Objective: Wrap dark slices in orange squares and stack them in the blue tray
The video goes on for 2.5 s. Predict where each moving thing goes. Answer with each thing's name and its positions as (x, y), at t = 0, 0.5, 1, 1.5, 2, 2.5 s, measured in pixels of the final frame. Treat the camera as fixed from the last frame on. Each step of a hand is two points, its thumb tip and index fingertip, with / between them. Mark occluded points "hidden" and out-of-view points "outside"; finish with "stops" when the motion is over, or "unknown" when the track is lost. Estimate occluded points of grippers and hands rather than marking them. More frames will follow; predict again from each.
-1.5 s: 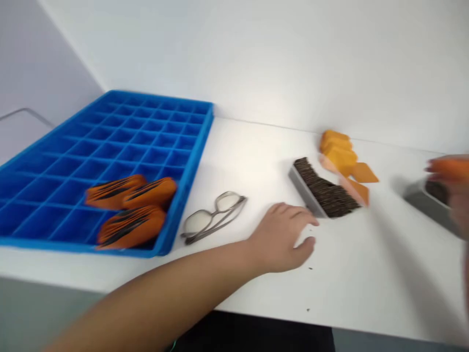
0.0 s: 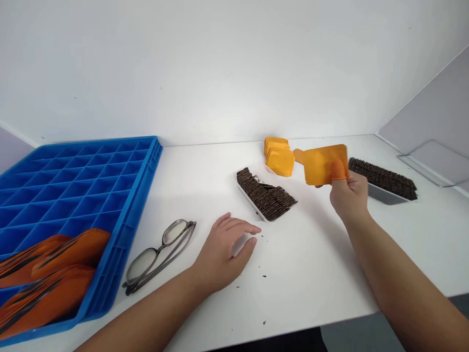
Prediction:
small bunch of orange squares: (325, 164) (251, 220) (241, 222) (252, 213) (237, 215) (227, 242)
left hand: (252, 240)/(260, 235) (240, 254)/(245, 229) (228, 234)/(237, 224) (229, 227)/(223, 208) (226, 215)/(226, 216) (246, 240)/(243, 236)
right hand: (330, 164)/(331, 189) (267, 221)/(283, 241) (248, 225)/(259, 249) (239, 237)/(252, 250) (245, 240)/(244, 214) (247, 239)/(237, 239)

